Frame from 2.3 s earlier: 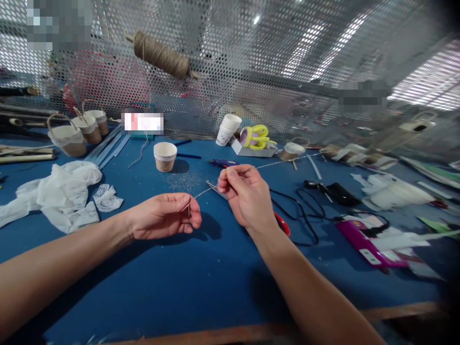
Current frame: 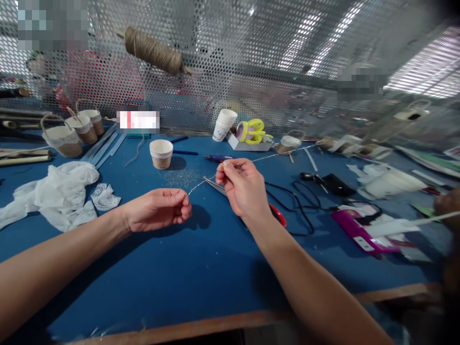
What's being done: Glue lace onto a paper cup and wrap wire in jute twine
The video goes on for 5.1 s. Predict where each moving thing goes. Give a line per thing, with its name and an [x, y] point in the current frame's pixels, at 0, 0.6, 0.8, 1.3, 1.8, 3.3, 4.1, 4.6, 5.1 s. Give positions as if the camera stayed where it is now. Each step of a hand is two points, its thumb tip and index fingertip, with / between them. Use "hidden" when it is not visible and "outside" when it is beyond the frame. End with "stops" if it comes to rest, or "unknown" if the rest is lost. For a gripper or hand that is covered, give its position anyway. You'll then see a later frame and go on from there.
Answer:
thin twisted silver wire: [243, 164] [244, 165] [242, 166] [243, 162] [244, 162] [238, 172] [224, 170] [215, 177] [210, 180]
left hand: [244, 194]/[238, 206] [231, 191]/[227, 198] [230, 191]/[227, 197] [241, 191]/[239, 200] [251, 212]/[239, 220] [237, 194]/[237, 200] [242, 191]/[241, 204] [244, 196]/[241, 207] [249, 196]/[243, 210]
right hand: [276, 162]/[283, 166] [269, 167]/[274, 171] [268, 168]/[271, 172] [273, 162]/[279, 167] [273, 165]/[278, 168] [254, 178]/[256, 184] [252, 182]/[254, 186] [255, 179]/[257, 184] [248, 184]/[251, 186]

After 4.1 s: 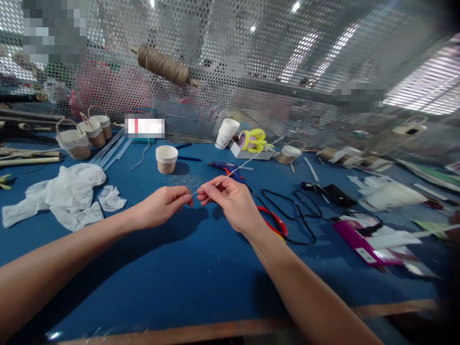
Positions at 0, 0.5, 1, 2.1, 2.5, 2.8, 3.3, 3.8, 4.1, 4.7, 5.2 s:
thin twisted silver wire: [230, 174] [221, 181] [217, 183] [214, 189] [211, 186] [210, 187] [203, 192] [206, 192] [208, 193] [234, 178] [231, 178]
left hand: [247, 195]/[245, 208] [248, 199]/[245, 211] [254, 200]/[247, 214] [254, 206]/[254, 218] [250, 204]/[252, 214] [248, 206]/[252, 216] [249, 206]/[244, 218] [252, 213]/[245, 222] [247, 210]/[243, 218] [244, 202]/[245, 210] [247, 204]/[243, 209]
right hand: [257, 186]/[258, 190] [260, 183]/[261, 189] [253, 189]/[256, 190] [266, 185]/[268, 188] [261, 186]/[264, 189] [259, 185]/[261, 189] [271, 174]/[273, 178] [252, 192]/[256, 195] [254, 190]/[259, 194] [255, 188]/[260, 190] [257, 187]/[262, 189]

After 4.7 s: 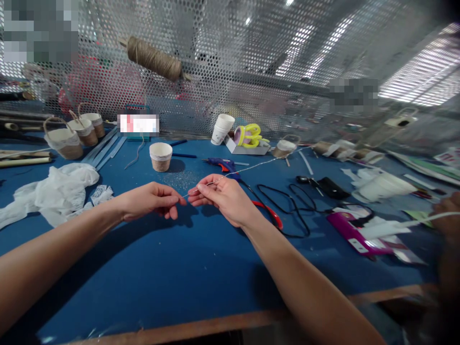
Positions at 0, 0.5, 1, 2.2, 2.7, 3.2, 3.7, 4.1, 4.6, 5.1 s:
thin twisted silver wire: [227, 175] [225, 175] [218, 179] [205, 180] [202, 185] [204, 186] [198, 189] [196, 187] [197, 187] [190, 180]
left hand: [238, 199]/[239, 207] [241, 201]/[237, 206] [242, 199]/[236, 204] [239, 202]/[232, 207] [245, 198]/[242, 195] [243, 192]/[240, 197] [242, 193]/[239, 200] [241, 194]/[235, 200] [243, 198]/[234, 204] [233, 173]/[234, 188]
right hand: [249, 185]/[254, 187] [251, 183]/[256, 186] [254, 181]/[258, 184] [274, 163]/[275, 170] [256, 177]/[259, 183] [251, 181]/[250, 190] [249, 184]/[248, 191] [272, 166]/[270, 172] [289, 155]/[283, 162] [288, 154]/[286, 160]

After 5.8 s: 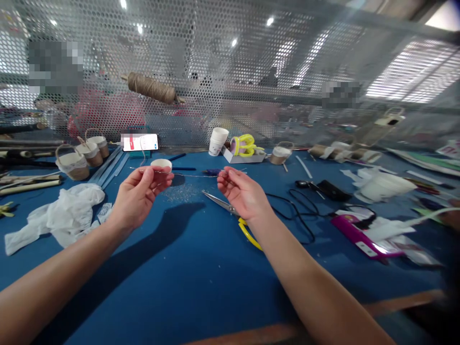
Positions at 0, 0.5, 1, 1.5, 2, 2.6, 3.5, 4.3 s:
thin twisted silver wire: [188, 175] [187, 236] [185, 238] [193, 243] [195, 242] [195, 242] [193, 237] [191, 230]
left hand: [209, 166]/[215, 172] [245, 207]/[242, 213] [242, 206]/[238, 215] [246, 208]/[237, 213] [243, 202]/[236, 209] [244, 203]/[233, 208] [242, 202]/[235, 202] [239, 198]/[234, 201]
right hand: [281, 170]/[282, 170] [249, 202]/[242, 198] [241, 209]/[230, 201] [242, 211]/[235, 204] [238, 210]/[242, 212] [237, 216]/[238, 216] [237, 215]/[236, 213] [238, 215]/[237, 212]

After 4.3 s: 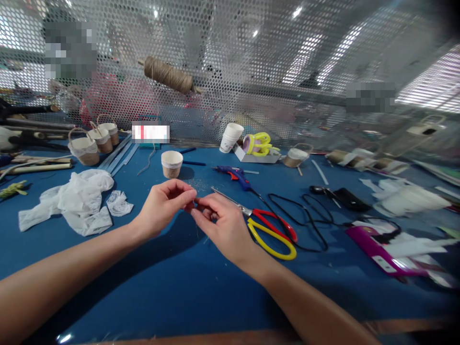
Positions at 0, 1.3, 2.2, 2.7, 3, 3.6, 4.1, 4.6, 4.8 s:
thin twisted silver wire: [201, 220] [196, 208] [198, 212] [193, 205] [192, 202] [190, 199] [185, 195] [184, 193] [183, 190]
left hand: [251, 193]/[247, 195] [246, 187]/[240, 191] [252, 197]/[247, 197] [245, 186]/[239, 188] [246, 185]/[239, 188] [242, 180]/[235, 184] [238, 177]/[229, 180] stops
right hand: [249, 209]/[247, 207] [250, 209]/[243, 212] [246, 208]/[241, 219] [244, 214]/[239, 216] [243, 212]/[239, 220] [246, 215]/[242, 223] [244, 219]/[240, 225] [244, 217]/[240, 224] [243, 213]/[241, 218]

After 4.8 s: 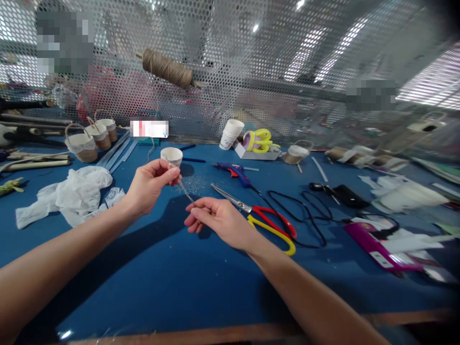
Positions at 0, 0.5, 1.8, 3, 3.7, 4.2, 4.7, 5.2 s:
thin twisted silver wire: [182, 187] [174, 203] [174, 179] [184, 196] [186, 198] [187, 198] [187, 199] [184, 197]
blue-handled pliers: hidden hidden [238, 123] [221, 210] [221, 211] stops
left hand: [235, 172]/[228, 175] [244, 217]/[245, 216] [244, 179]/[245, 186] [248, 188]/[249, 203] [248, 192]/[249, 205] [251, 192]/[253, 210] [249, 194]/[249, 212] [250, 191]/[249, 208]
right hand: [243, 210]/[241, 215] [251, 220]/[253, 235] [294, 123]/[293, 126] [267, 217]/[262, 189] [268, 219]/[261, 192] [270, 221]/[261, 194] [271, 223]/[260, 198] [268, 218]/[259, 200]

